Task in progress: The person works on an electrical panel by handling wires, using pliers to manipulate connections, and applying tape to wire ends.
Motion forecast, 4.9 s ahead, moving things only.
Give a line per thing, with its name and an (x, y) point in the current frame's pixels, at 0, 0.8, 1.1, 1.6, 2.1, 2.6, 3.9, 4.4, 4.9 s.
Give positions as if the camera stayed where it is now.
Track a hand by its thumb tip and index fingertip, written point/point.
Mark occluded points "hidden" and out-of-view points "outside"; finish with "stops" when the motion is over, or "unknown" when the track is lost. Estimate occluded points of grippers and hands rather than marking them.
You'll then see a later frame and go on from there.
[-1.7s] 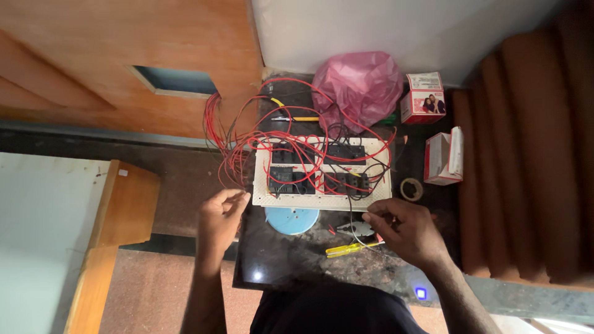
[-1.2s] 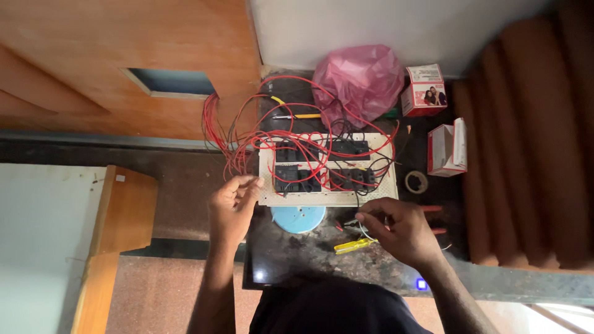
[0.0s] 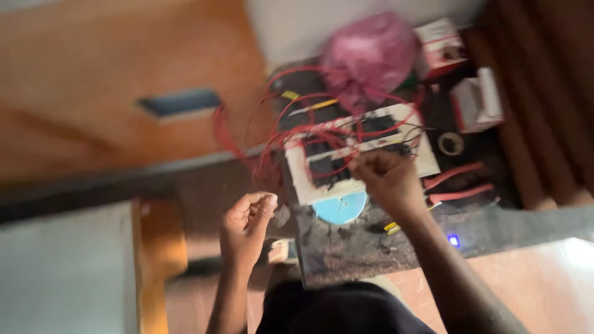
bunch of red wires: (269, 167) (286, 114) (316, 123) (321, 101) (314, 99) (302, 126) (299, 114) (306, 95) (236, 26)
thin black wire: (355, 167) (319, 140) (343, 125) (364, 156) (360, 162) (335, 152) (355, 168) (316, 79) (371, 145)
left hand: (273, 199)/(274, 194) (309, 131)/(315, 118) (329, 117)/(344, 109) (336, 90)/(345, 80) (324, 75)/(327, 73) (280, 112)/(289, 108) (295, 112)/(293, 115) (299, 107)/(303, 122) (255, 43)/(256, 70)
right hand: (352, 163)/(353, 169) (311, 138)/(313, 136) (338, 122)/(345, 117) (373, 154)/(377, 156) (370, 161)/(375, 164) (332, 147)/(334, 147) (369, 175)/(375, 168) (322, 81)/(334, 68) (375, 134)/(379, 143)

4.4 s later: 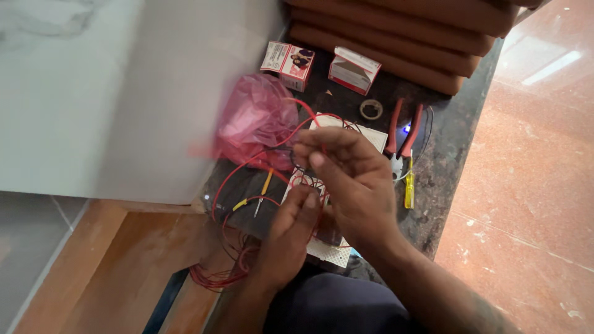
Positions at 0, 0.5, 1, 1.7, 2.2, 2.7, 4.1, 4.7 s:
bunch of red wires: (311, 181) (187, 204) (264, 153) (324, 143) (331, 128) (313, 94) (292, 124) (303, 108)
thin black wire: (302, 160) (366, 148) (371, 141) (381, 140) (385, 138) (396, 137) (379, 157) (382, 144)
left hand: (313, 195)/(325, 201) (222, 195)/(247, 213) (308, 161)/(287, 183) (319, 156)/(309, 160) (332, 146)/(322, 144) (318, 115)/(304, 114) (305, 133)/(318, 140) (316, 112)/(330, 122)
right hand: (318, 159)/(314, 138) (366, 139)/(372, 140) (375, 125)/(371, 131) (388, 137)/(381, 133) (390, 140)/(384, 137) (401, 138)/(395, 134) (374, 153)/(374, 155) (383, 137)/(381, 140)

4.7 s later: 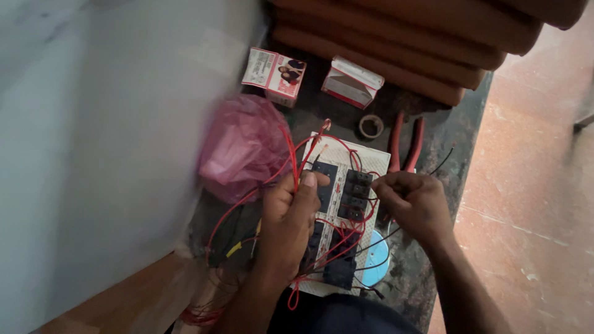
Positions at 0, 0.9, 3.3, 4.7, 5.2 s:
bunch of red wires: (295, 172) (299, 171) hidden (284, 256) (300, 256)
thin black wire: (379, 191) (370, 185) hidden (359, 281) (355, 269)
left hand: (311, 178)/(326, 184) (312, 179)/(327, 186) (477, 125)/(470, 128) (318, 256)/(323, 262) (345, 272)/(345, 273)
right hand: (380, 185)/(377, 186) (368, 186)/(371, 184) (524, 149)/(514, 135) (364, 284)/(370, 281) (358, 274)/(367, 272)

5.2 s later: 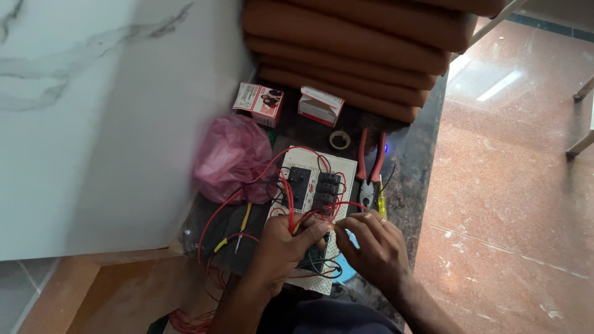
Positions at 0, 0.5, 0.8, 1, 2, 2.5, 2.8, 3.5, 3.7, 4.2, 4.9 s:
bunch of red wires: (291, 213) (284, 205) (262, 193) (260, 189) (266, 189) (270, 187) (271, 185) (271, 186) (272, 188) (285, 195) (288, 196)
thin black wire: (334, 225) (315, 238) (353, 191) (355, 187) (346, 183) (339, 182) (339, 183) (340, 182) (339, 182) (326, 219) (337, 243)
left hand: (325, 225)/(326, 229) (312, 199)/(309, 208) (280, 191)/(290, 202) (274, 189)/(290, 201) (281, 186)/(298, 200) (288, 186)/(304, 196) (290, 185)/(306, 197) (289, 186)/(305, 197) (292, 185)/(307, 197) (317, 199)/(324, 209) (327, 206)/(323, 214)
right hand: (337, 230)/(343, 226) (315, 248)/(321, 230) (360, 198)/(350, 189) (360, 185)/(352, 186) (345, 184)/(345, 181) (339, 187)/(340, 182) (337, 186)/(338, 185) (338, 186)/(339, 185) (338, 184)/(339, 183) (331, 217)/(332, 212) (352, 216)/(349, 204)

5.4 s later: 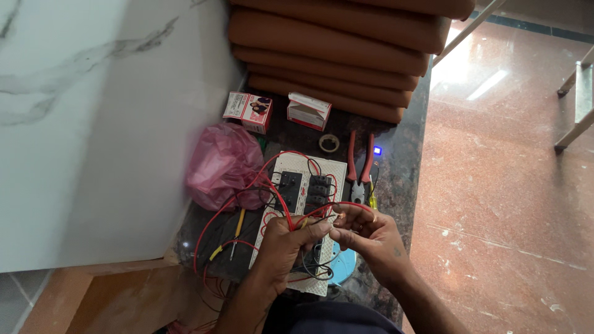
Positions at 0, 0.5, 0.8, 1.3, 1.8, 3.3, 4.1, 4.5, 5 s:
bunch of red wires: (287, 215) (280, 213) (270, 211) (264, 207) (267, 215) (255, 202) stops
thin black wire: (329, 221) (325, 226) (300, 251) (323, 248) (331, 222) (341, 190) (332, 193) stops
left hand: (323, 225)/(317, 237) (316, 215)/(313, 227) (304, 205)/(307, 214) (295, 204)/(306, 205) (298, 204)/(306, 207) (281, 192)/(294, 203) stops
right hand: (335, 232)/(333, 213) (329, 229)/(327, 221) (304, 260)/(305, 252) (329, 251)/(326, 245) (340, 220)/(332, 220) (345, 192)/(345, 191) (332, 195)/(335, 193) (332, 193)/(335, 194) (336, 193)/(337, 188)

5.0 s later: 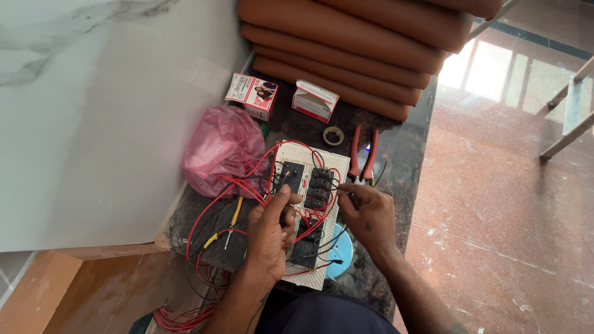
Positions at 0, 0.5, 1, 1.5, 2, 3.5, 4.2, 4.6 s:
bunch of red wires: (258, 197) (259, 196) (258, 196) (262, 196) (262, 197) (275, 182) (272, 184) (274, 195)
thin black wire: (340, 189) (341, 187) (340, 184) (336, 181) (335, 183) (339, 178) (341, 180) (312, 215)
left hand: (284, 190)/(297, 201) (287, 190)/(299, 201) (280, 188)/(299, 197) (290, 190)/(302, 193) (288, 190)/(304, 194) (308, 184)/(319, 190) (314, 175)/(318, 181) (308, 194)/(313, 197)
right hand: (341, 192)/(342, 186) (342, 192)/(341, 187) (341, 190)/(341, 183) (335, 183)/(337, 182) (337, 184)/(336, 180) (337, 184)/(340, 182) (340, 186)/(342, 184) (318, 218)/(317, 216)

